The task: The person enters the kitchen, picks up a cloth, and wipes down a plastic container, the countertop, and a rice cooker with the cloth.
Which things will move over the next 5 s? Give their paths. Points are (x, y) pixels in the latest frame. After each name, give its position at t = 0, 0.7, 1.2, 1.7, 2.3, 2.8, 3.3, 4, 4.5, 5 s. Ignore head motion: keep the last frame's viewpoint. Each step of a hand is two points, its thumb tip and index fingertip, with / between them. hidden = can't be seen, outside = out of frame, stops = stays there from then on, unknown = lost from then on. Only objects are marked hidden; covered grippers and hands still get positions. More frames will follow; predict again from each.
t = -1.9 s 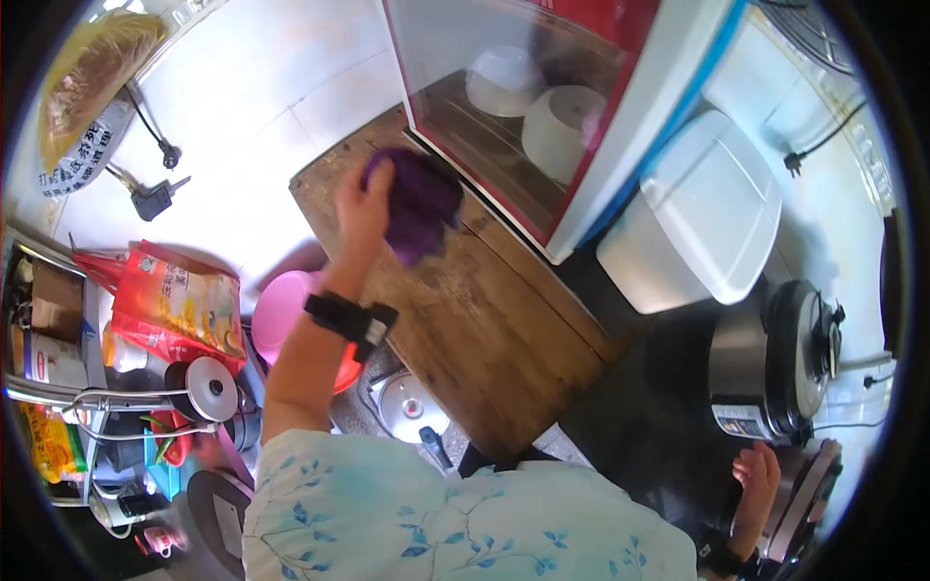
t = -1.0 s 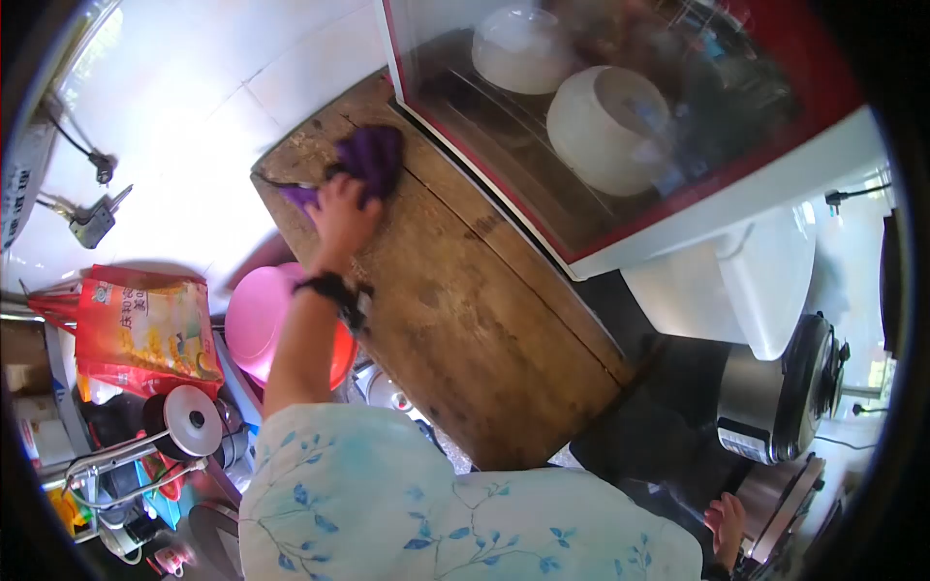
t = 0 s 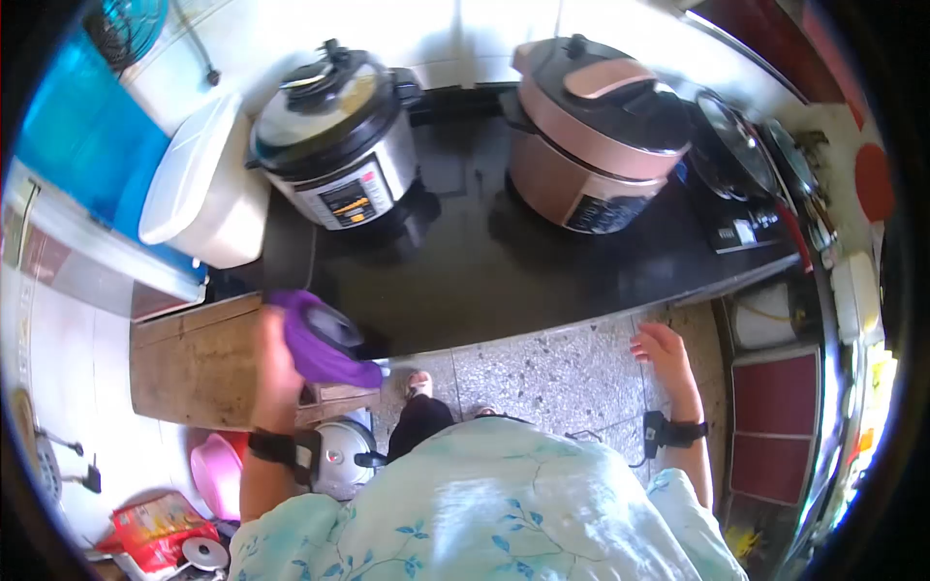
purple and grey cleaning cloth: (323, 340) (541, 278) (683, 236) (655, 162) (750, 270) (764, 293) (776, 273) (760, 229) (682, 106) (651, 88)
left hand: (278, 306)/(296, 300) (553, 312)/(558, 260) (696, 235)/(693, 202) (656, 152)/(658, 132) (741, 285)/(756, 270) (759, 299)/(768, 287) (781, 285)/(789, 261) (759, 250)/(770, 223) (590, 85)/(585, 66) (590, 91)/(585, 66)
right hand: (640, 333)/(635, 325) (678, 339)/(674, 336) (746, 327)/(737, 327) (761, 340)/(753, 340) (772, 358)/(765, 357) (765, 339)/(757, 337) (729, 288)/(725, 270) (774, 217)/(744, 200) (671, 144)/(664, 113) (654, 103)/(641, 94)

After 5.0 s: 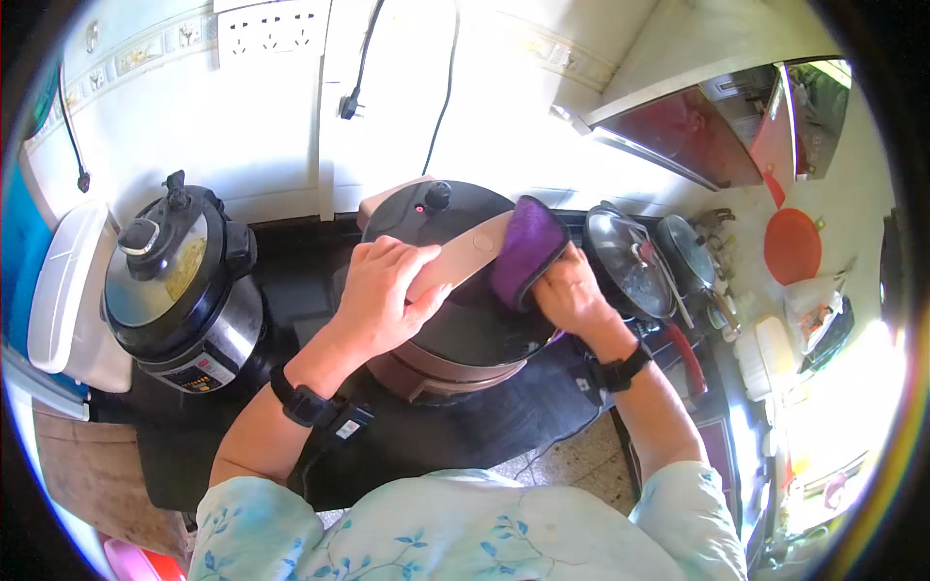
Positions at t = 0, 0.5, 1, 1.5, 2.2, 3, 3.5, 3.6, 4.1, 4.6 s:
purple and grey cleaning cloth: (529, 251) (479, 289) (556, 240) (449, 246) (530, 186) (581, 289) (441, 318) (352, 287) (425, 202) (325, 324)
left hand: (440, 282)/(438, 248) (433, 279)/(434, 250) (452, 296)/(445, 245) (454, 290)/(439, 244) (444, 295)/(425, 266) (448, 289)/(424, 271) (440, 344)/(408, 281) (351, 256)/(325, 211) (425, 224)/(413, 200) (327, 286)/(307, 265)
right hand: (529, 273)/(516, 258) (488, 334)/(481, 320) (599, 193)/(586, 189) (459, 235)/(437, 217) (525, 152)/(525, 161) (582, 267)/(575, 269) (512, 339)/(469, 330) (518, 312)/(492, 293) (493, 337)/(494, 280) (495, 336)/(497, 280)

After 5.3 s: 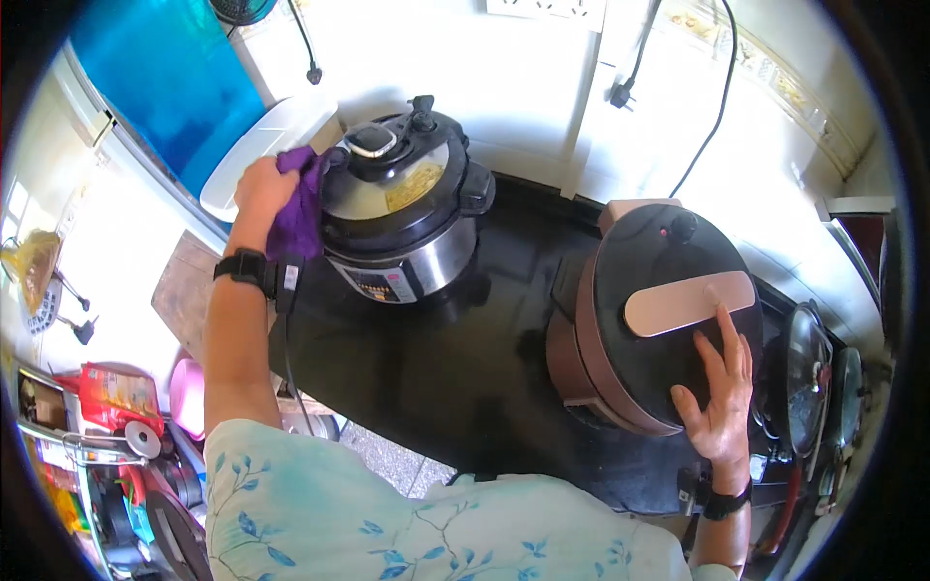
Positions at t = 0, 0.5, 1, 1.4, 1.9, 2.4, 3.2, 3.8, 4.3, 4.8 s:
purple and grey cleaning cloth: (299, 206) (331, 144) (323, 264) (350, 264) (431, 320) (366, 279) (457, 305) (508, 344) (539, 357) (602, 383)
rose-gold rice cooker with black lid: (654, 317) (654, 317) (654, 317) (654, 317) (654, 317) (654, 317) (654, 317) (654, 317) (671, 319) (722, 370)
left hand: (296, 162)/(279, 159) (339, 130)/(336, 117) (328, 259)/(307, 247) (379, 282)/(363, 275) (419, 311)/(408, 309) (388, 277)/(376, 266) (469, 325)/(479, 308) (536, 322)/(544, 305) (549, 311)/(567, 282) (636, 361)/(652, 336)
right hand: (680, 389)/(706, 338) (679, 384)/(706, 338) (683, 386)/(706, 339) (682, 387)/(703, 337) (681, 384)/(704, 340) (681, 389)/(705, 340) (682, 389)/(704, 341) (774, 362)/(787, 339) (759, 318)/(742, 312) (802, 388)/(798, 375)

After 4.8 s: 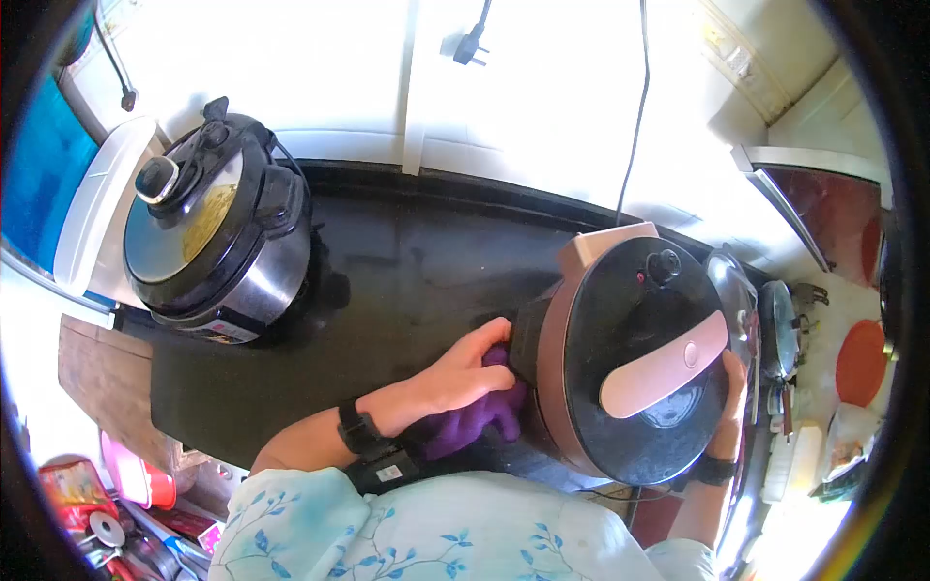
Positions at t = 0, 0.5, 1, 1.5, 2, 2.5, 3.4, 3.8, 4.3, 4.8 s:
purple and grey cleaning cloth: (474, 410) (445, 218) (436, 370) (293, 524) (404, 355) (318, 326) (611, 371) (543, 297) (542, 517) (577, 525)
rose-gold rice cooker with black lid: (628, 360) (616, 368) (618, 362) (611, 344) (570, 328) (483, 265) (496, 285) stops
left hand: (511, 378)/(529, 341) (461, 208)/(473, 181) (446, 424)/(472, 412) (311, 522)/(309, 506) (440, 280)/(459, 295) (314, 238)/(339, 228) (653, 362)/(678, 345) (565, 334)/(586, 313) (567, 524)/(578, 516) (592, 541)/(600, 539)
right hand: (732, 363)/(724, 344) (733, 350)/(709, 338) (729, 347)/(704, 337) (724, 340)/(701, 331) (689, 309)/(668, 305) (626, 242)/(606, 238) (660, 486)/(655, 479) (642, 509)/(636, 504) (602, 534)/(600, 524) outside

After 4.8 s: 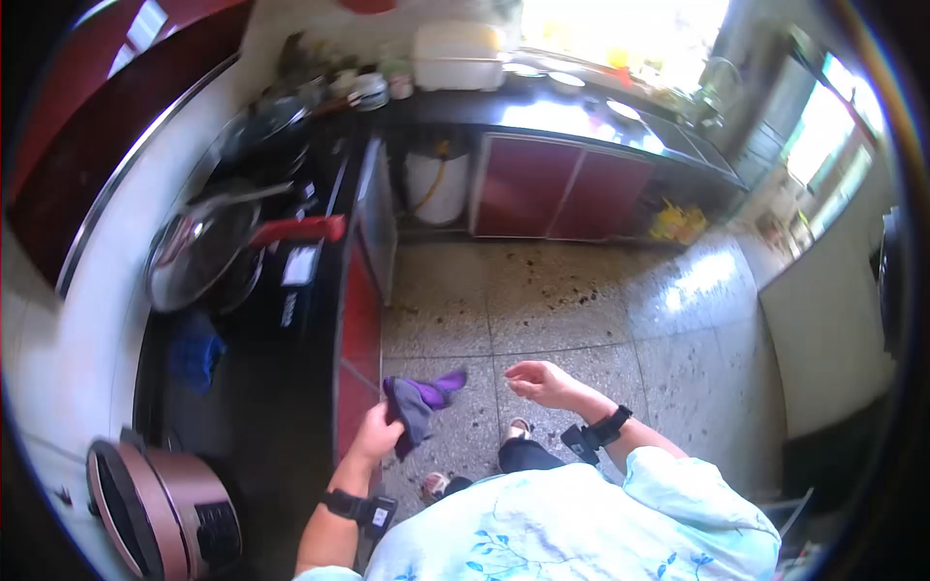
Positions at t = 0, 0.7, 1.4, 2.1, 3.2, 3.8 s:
purple and grey cleaning cloth: (418, 402) (603, 302) (633, 210) (598, 111) hidden hidden
left hand: (408, 412)/(412, 397) (615, 281)/(608, 288) (625, 157)/(631, 152) (578, 64)/(571, 53) (687, 216)/(683, 218) (737, 233)/(734, 235)
right hand: (510, 380)/(507, 372) (618, 283)/(615, 262) (690, 222)/(683, 211) (657, 119)/(657, 117) (755, 296)/(752, 295) (764, 296)/(762, 299)

